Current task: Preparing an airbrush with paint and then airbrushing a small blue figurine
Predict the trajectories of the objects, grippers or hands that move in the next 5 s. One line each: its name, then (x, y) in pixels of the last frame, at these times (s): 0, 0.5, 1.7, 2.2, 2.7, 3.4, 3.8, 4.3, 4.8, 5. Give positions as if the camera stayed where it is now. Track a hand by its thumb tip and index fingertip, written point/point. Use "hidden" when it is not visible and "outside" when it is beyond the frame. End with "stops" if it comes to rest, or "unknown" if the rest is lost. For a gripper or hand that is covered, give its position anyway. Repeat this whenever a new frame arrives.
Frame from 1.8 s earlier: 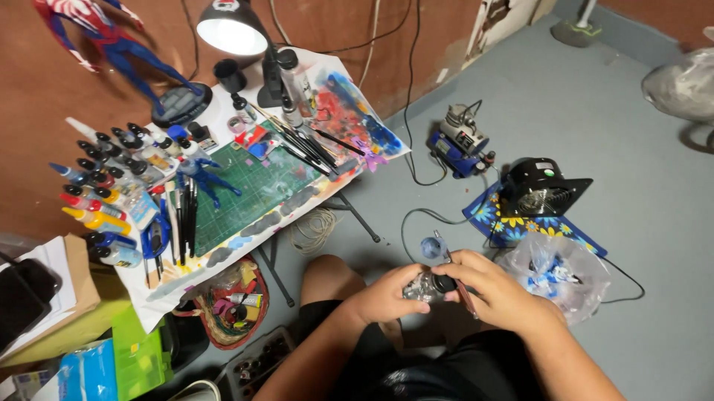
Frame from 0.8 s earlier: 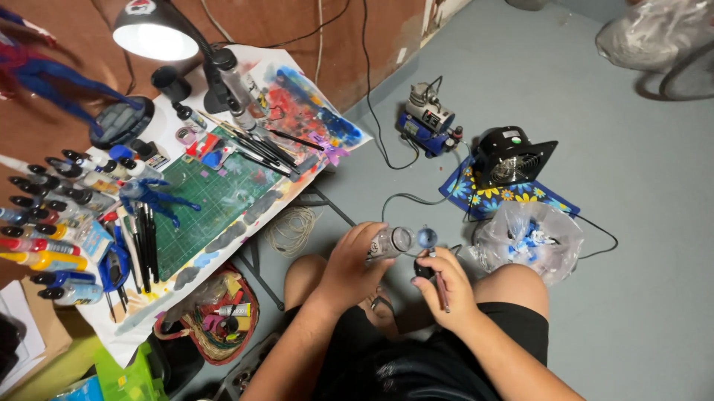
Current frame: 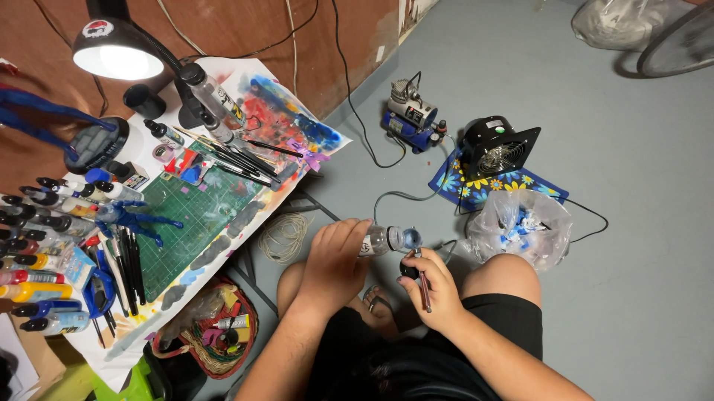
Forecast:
airbrush with red handle: (419, 267) (418, 267) (418, 267) (417, 267) (417, 267) (418, 271) (425, 268) (424, 258) (419, 240) (411, 236)
clear labelled bottle: (371, 242) (371, 240) (373, 240) (373, 240) (373, 240) (369, 248) (375, 254) (385, 276) (382, 268) (380, 261)
black bottle cap: (409, 268) (408, 268) (408, 268) (407, 268) (407, 270) (406, 272) (412, 266) (408, 262) (406, 250) (395, 246)
left hand: (359, 256)/(369, 222) (354, 253)/(368, 221) (347, 257)/(369, 221) (346, 258)/(368, 223) (347, 258)/(370, 223) (376, 266)/(370, 230) (387, 270)/(379, 235) (403, 292)/(397, 255) (399, 278)/(386, 246) (390, 267)/(374, 244)
right hand: (402, 276)/(406, 261) (400, 275)/(404, 261) (400, 278)/(404, 263) (401, 279)/(402, 263) (401, 280)/(403, 264) (402, 285)/(401, 267) (409, 283)/(406, 262) (412, 277)/(404, 255) (402, 262)/(402, 243) (388, 252)/(394, 236)

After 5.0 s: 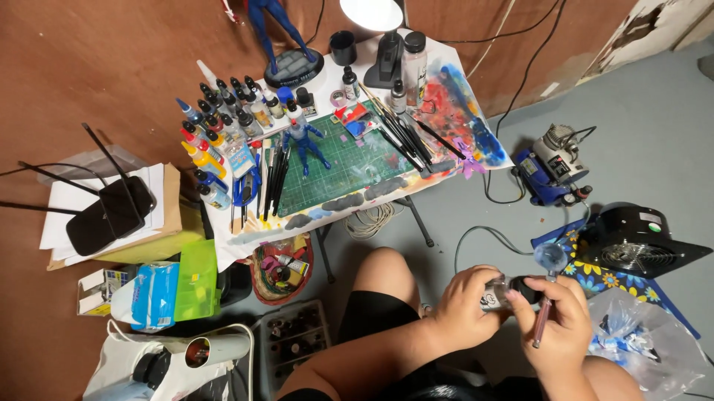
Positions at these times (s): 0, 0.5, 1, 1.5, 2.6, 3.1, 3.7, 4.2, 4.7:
airbrush with red handle: (549, 292) (535, 279) (533, 284) (533, 288) (541, 283) (550, 309) (555, 310) (561, 314) (560, 321)
clear labelled bottle: (494, 295) (489, 293) (483, 294) (483, 292) (449, 202) (441, 91) (430, 91) stops
black bottle cap: (524, 291) (509, 281) (504, 284) (507, 284) (462, 187) (446, 64) (437, 68) stops
left hand: (502, 306)/(498, 277) (497, 306)/(500, 272) (495, 312)/(499, 275) (494, 303)/(495, 269) (470, 215)/(450, 175) (460, 98)/(442, 64) (447, 101)/(420, 69) (444, 72)/(426, 65) (440, 73)/(428, 63)
right hand: (512, 293)/(528, 280) (496, 288)/(516, 269) (497, 298)/(515, 278) (498, 293)/(515, 286) (531, 292)/(525, 288) (550, 324)/(535, 317) (552, 329)/(540, 322) (558, 331)/(546, 324) (559, 339)/(546, 333)

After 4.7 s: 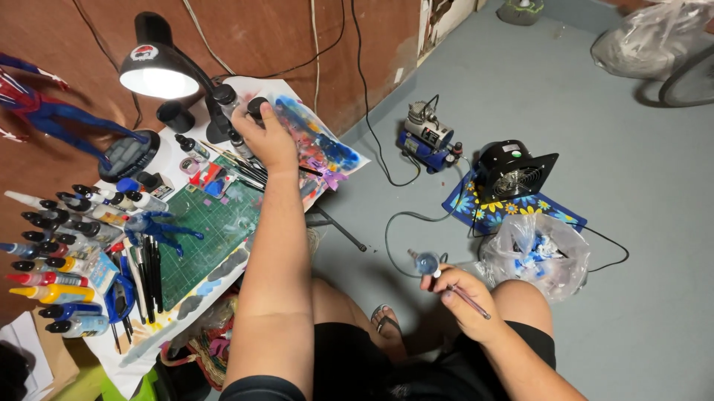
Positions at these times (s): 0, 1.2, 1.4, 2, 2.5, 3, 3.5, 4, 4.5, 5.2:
airbrush with red handle: (441, 278) (441, 252) (422, 211) (332, 128) (331, 125) (363, 126) (543, 206) (562, 267) (553, 265) (551, 263)
clear labelled bottle: (268, 127) (282, 138) stops
left hand: (263, 108)/(248, 104) (327, 285)/(321, 284) (336, 293)/(331, 287) (335, 294)/(330, 284) (335, 293)/(332, 284) (331, 290)/(325, 281) (332, 288)/(332, 282) (341, 284)/(339, 277) stops
right hand: (444, 294)/(436, 294) (442, 264)/(437, 256) (418, 212)/(420, 195) (331, 134)/(329, 130) (329, 128)/(326, 123) (362, 129)/(357, 118) (540, 209)/(547, 199) (558, 268)/(563, 263) (549, 265)/(554, 262) (547, 263)/(551, 259)

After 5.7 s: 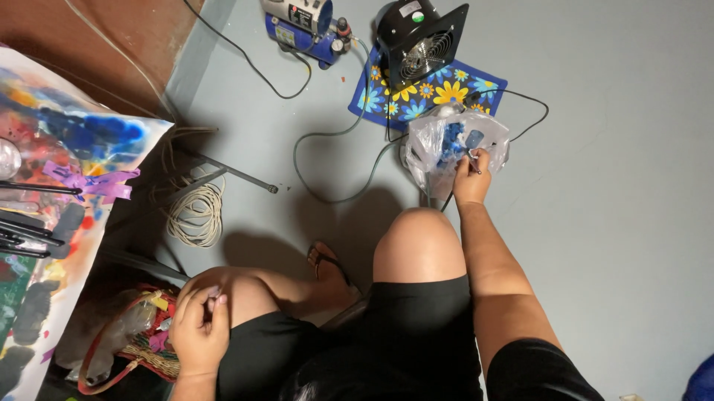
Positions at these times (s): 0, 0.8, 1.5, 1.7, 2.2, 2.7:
airbrush with red handle: (472, 156) (475, 150) (470, 152) (463, 151) (460, 155) (476, 134)
right hand: (467, 158)/(472, 153) (470, 153)/(475, 148) (465, 156)/(470, 152) (464, 158)/(468, 154) (458, 160)/(460, 156) (473, 134)/(471, 134)

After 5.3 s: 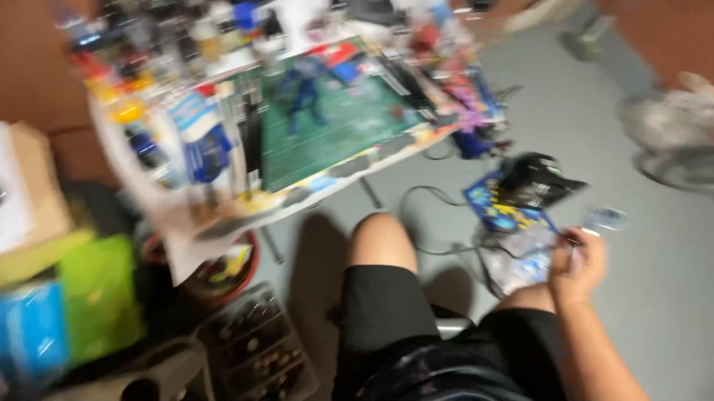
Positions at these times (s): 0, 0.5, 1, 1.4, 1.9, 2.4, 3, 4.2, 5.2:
airbrush with red handle: (582, 236) (530, 259) (507, 269) (504, 281) (521, 305) (488, 281) (492, 286) (507, 268) (529, 278)
white tissue: hidden hidden (360, 286) (354, 272) (526, 276) (484, 259) (490, 266) (513, 280) (530, 285)
right hand: (567, 245)/(568, 233) (513, 254)/(516, 249) (491, 265)/(492, 261) (491, 283)/(491, 277) (504, 291)/(503, 285) (478, 285)/(478, 287) (484, 286)/(484, 292) (500, 286)/(508, 288) (520, 296)/(520, 295)

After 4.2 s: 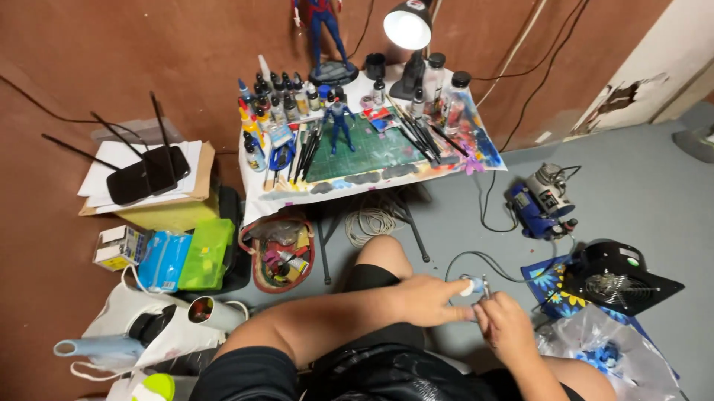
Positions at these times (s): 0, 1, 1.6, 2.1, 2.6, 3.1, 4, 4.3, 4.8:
airbrush with red handle: (484, 295) (496, 301) (487, 304) (486, 300) (480, 308) (472, 308) (489, 306) stops
white tissue: (469, 287) (475, 288) (463, 288) (465, 283) (462, 291) (451, 294) (439, 270) (432, 273) (393, 220)
left hand: (466, 304)/(458, 297) (467, 304)/(469, 297) (461, 279)/(467, 295) (457, 293)/(470, 284) (458, 293)/(468, 288) (446, 294)/(451, 294) (431, 263)/(439, 267) (421, 264)/(428, 266) (389, 225)/(393, 222)
right hand: (475, 310)/(484, 315) (483, 315)/(488, 318) (476, 313)/(482, 322) (475, 306)/(480, 313) (471, 308)/(476, 316) (464, 312)/(469, 323) (486, 315)/(479, 309) stops

